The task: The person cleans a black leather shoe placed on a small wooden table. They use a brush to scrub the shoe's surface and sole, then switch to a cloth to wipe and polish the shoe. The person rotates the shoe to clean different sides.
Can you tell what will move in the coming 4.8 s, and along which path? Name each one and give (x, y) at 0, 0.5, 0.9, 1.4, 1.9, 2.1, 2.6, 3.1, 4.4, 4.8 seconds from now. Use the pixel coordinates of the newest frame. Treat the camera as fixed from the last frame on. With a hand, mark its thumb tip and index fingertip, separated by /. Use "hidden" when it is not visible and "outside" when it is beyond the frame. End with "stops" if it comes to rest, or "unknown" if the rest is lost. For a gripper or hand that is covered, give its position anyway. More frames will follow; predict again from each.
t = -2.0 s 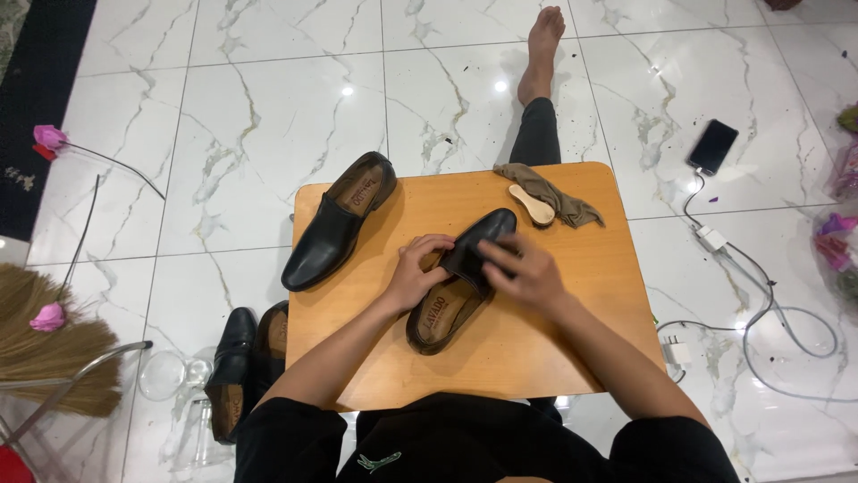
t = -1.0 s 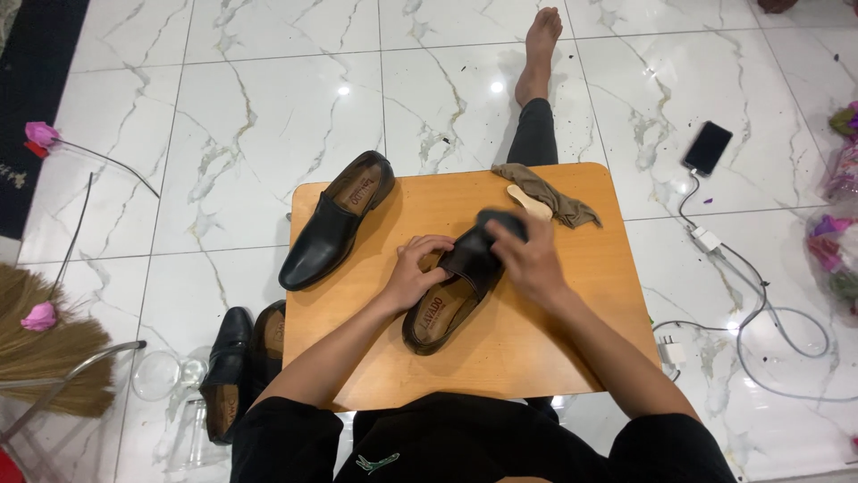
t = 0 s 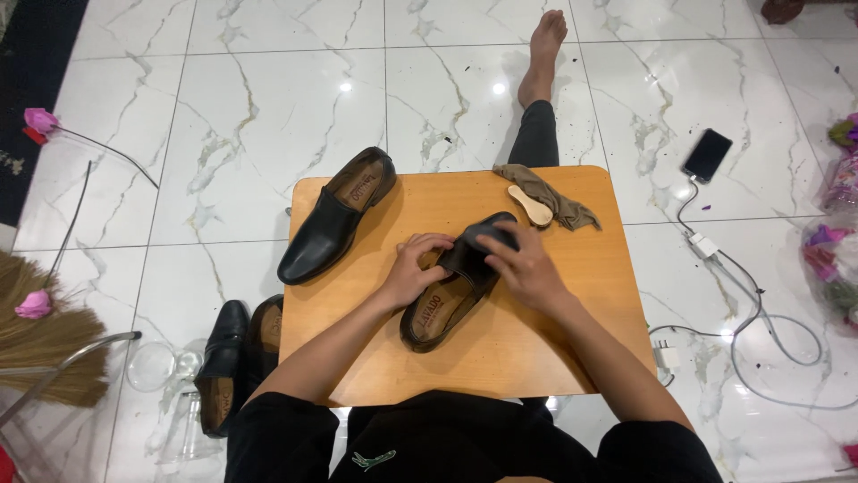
black oval shoe brush: (488, 241) (503, 229) (503, 246) (507, 247) (516, 227) (486, 251) (501, 235) (520, 228) (505, 244) (502, 239)
right hand: (486, 255)/(478, 236) (499, 245)/(491, 225) (495, 260)/(490, 223) (508, 267)/(492, 232) (510, 241)/(488, 229) (492, 261)/(465, 253) (503, 248)/(480, 240) (531, 239)/(505, 225) (502, 267)/(488, 243) (494, 258)/(488, 227)

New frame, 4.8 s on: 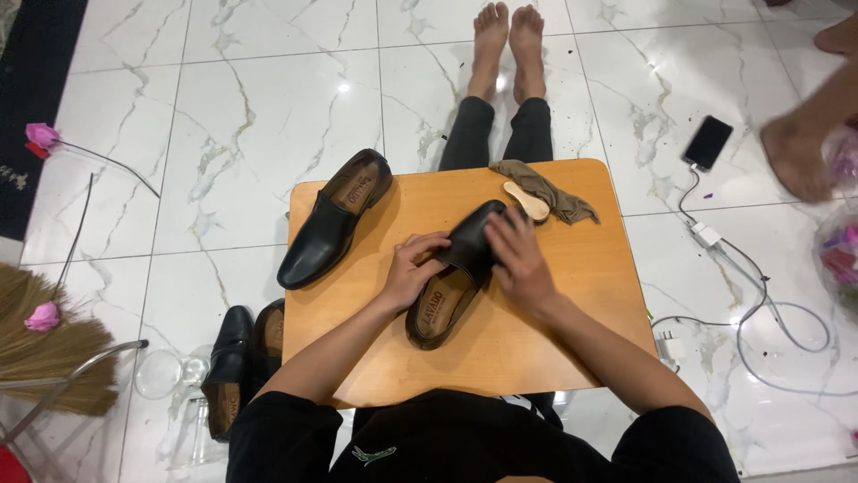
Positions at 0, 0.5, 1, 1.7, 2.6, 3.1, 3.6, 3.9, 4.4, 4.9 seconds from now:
black leather loafer: (456, 274) (460, 276) (456, 275) (456, 270) (454, 262) (452, 254) stops
black oval shoe brush: (499, 239) (513, 226) (480, 258) (514, 222) (495, 241) (481, 262) (471, 276) (484, 252) (480, 265) (484, 262)
left hand: (443, 261)/(449, 244) (448, 263)/(454, 246) (444, 261)/(451, 246) (437, 252)/(450, 235) (436, 249)/(446, 232) (431, 243)/(440, 226) (429, 238)/(437, 220) (430, 240)/(438, 221) stops
right hand: (492, 257)/(483, 227) (507, 242)/(511, 204) (486, 268)/(478, 256) (518, 231)/(504, 211) (488, 249)/(484, 234) (477, 267)/(470, 258) (474, 293)/(459, 284) (478, 264)/(470, 259) (478, 281)/(469, 273) (468, 273)/(469, 260)

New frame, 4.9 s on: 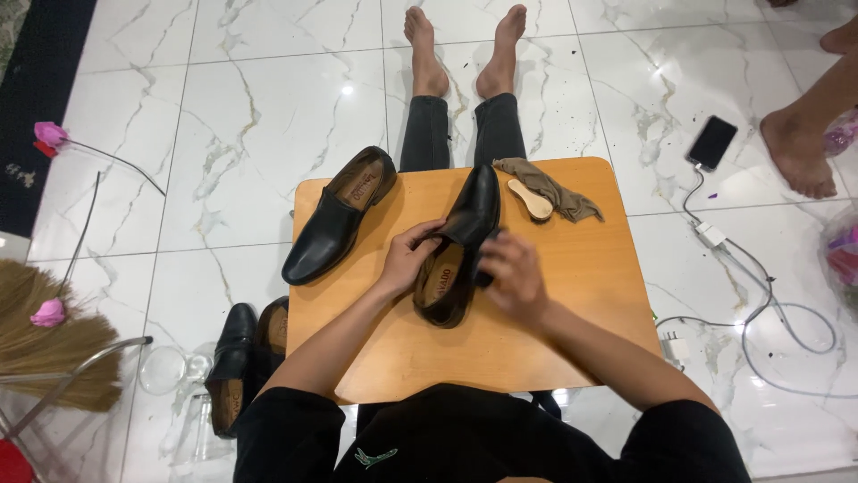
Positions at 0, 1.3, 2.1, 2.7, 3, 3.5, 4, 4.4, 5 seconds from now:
black leather loafer: (459, 247) (461, 270) (460, 275) (443, 305) (433, 294) (447, 268) (436, 286) (440, 292) (452, 286)
black oval shoe brush: (488, 259) (520, 213) (505, 213) (476, 270) (470, 267) (481, 269) (466, 315) (452, 330) (467, 298)
left hand: (438, 241)/(445, 222) (452, 261)/(455, 239) (455, 261)/(450, 223) (426, 270)/(430, 279) (427, 255)/(425, 262) (461, 248)/(439, 259) (445, 270)/(420, 278) (446, 276)/(435, 281) (460, 266)/(433, 274)
right hand: (472, 271)/(473, 257) (520, 224)/(501, 205) (511, 219)/(487, 201) (475, 280)/(461, 264) (465, 282)/(453, 264) (471, 277)/(468, 241) (469, 334)/(445, 321) (447, 362)/(432, 363) (479, 328)/(447, 326)

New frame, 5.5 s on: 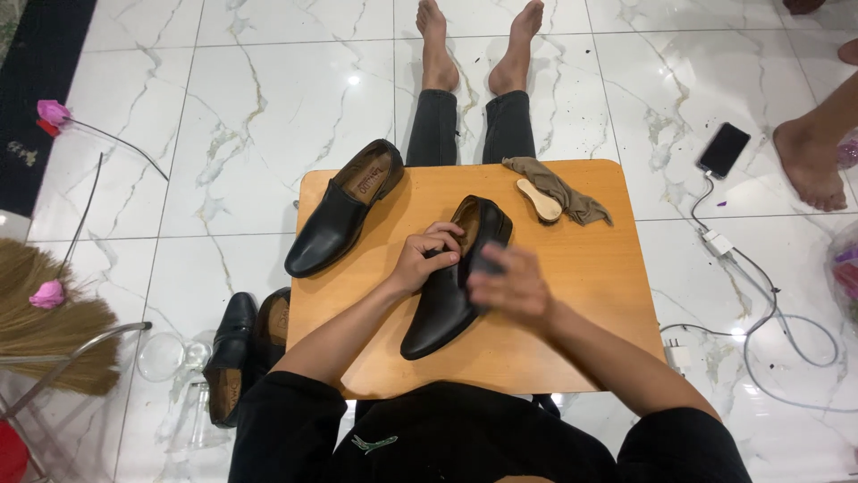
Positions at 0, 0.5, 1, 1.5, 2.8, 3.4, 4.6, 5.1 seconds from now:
black leather loafer: (456, 279) (446, 287) (450, 287) (445, 285) (454, 283) (450, 266) (454, 253) (454, 252)
black oval shoe brush: (488, 270) (512, 233) (519, 227) (502, 246) (494, 250) (462, 300) (526, 242) (526, 242)
brown cloth: (560, 190) (560, 190) (560, 190) (560, 190) (560, 190) (560, 190) (555, 182) (600, 182)
left hand: (461, 255)/(432, 267) (456, 262)/(435, 277) (456, 267)/(428, 276) (454, 262)/(432, 276) (460, 252)/(439, 276) (455, 233)/(431, 262) (451, 237)/(441, 244) (453, 231)/(438, 246)
right hand: (486, 295)/(466, 297) (520, 243)/(497, 239) (523, 230)/(508, 214) (504, 259)/(478, 249) (495, 271)/(470, 263) (475, 328)/(439, 326) (583, 196)/(577, 185) (615, 186)/(606, 192)

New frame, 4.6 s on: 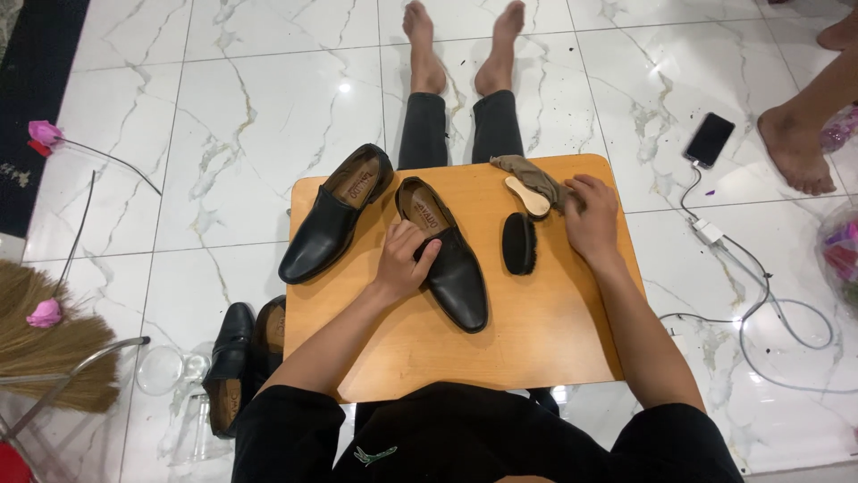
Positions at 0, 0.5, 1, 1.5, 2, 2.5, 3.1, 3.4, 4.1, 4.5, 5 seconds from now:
brown cloth: (542, 182) (584, 181) (475, 262) (449, 248) (453, 292) (475, 296) (457, 258) (476, 274) (459, 242) (426, 213) (482, 310)
left hand: (440, 238)/(431, 246) (442, 233)/(427, 249) (445, 245)/(426, 265) (440, 249)/(431, 267) (448, 263)/(438, 266) (446, 276)/(439, 261) (447, 253)/(437, 259) (448, 251)/(435, 258) (450, 255)/(432, 265) stops
right hand: (570, 196)/(564, 184) (600, 184)/(591, 191) (458, 285)/(469, 285) (449, 267)/(452, 262) (447, 285)/(457, 282) (481, 305)/(484, 302) (457, 246)/(465, 249) (483, 273)/(489, 275) (461, 236)/(456, 236) (426, 211)/(424, 210) (492, 313)/(492, 310)

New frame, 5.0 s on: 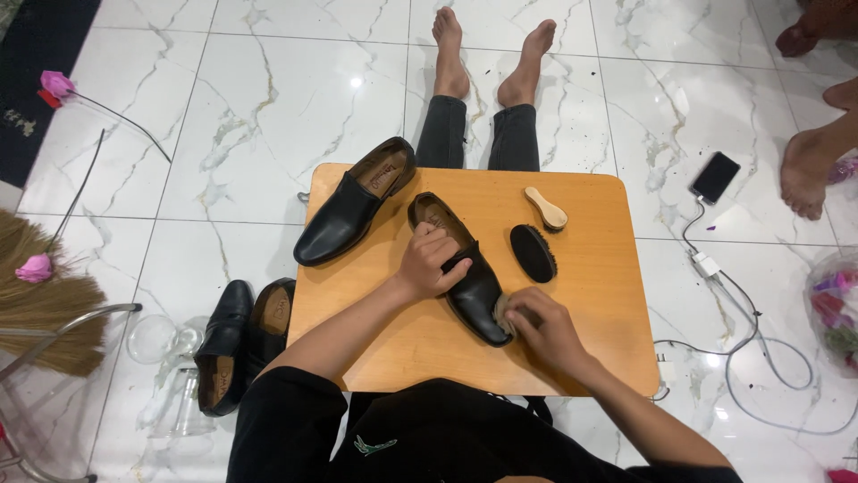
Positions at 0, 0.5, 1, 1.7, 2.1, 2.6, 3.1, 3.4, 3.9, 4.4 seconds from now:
black leather loafer: (460, 268) (461, 273) (458, 273) (460, 279) (454, 292) (453, 269) (461, 269) (465, 264) (456, 269) (461, 261)
brown cloth: (504, 313) (472, 227) (426, 193) (456, 201) (487, 219) (513, 250) (489, 317) (495, 253) (488, 241) (480, 213)
left hand: (471, 255)/(451, 263) (471, 262)/(455, 265) (468, 268)/(455, 268) (471, 275)/(464, 277) (460, 285)/(453, 280) (458, 283)/(479, 243) (471, 264)/(450, 207) (476, 263)/(459, 207) (451, 260)/(458, 208) (449, 254)/(441, 193)
right hand: (505, 317)/(506, 314) (470, 223)/(465, 224) (427, 188)/(422, 195) (459, 198)/(452, 198) (491, 211)/(486, 220) (517, 251)/(505, 253) (492, 312)/(486, 293) (489, 250)/(502, 234) (485, 254)/(475, 225) (473, 231)/(459, 209)

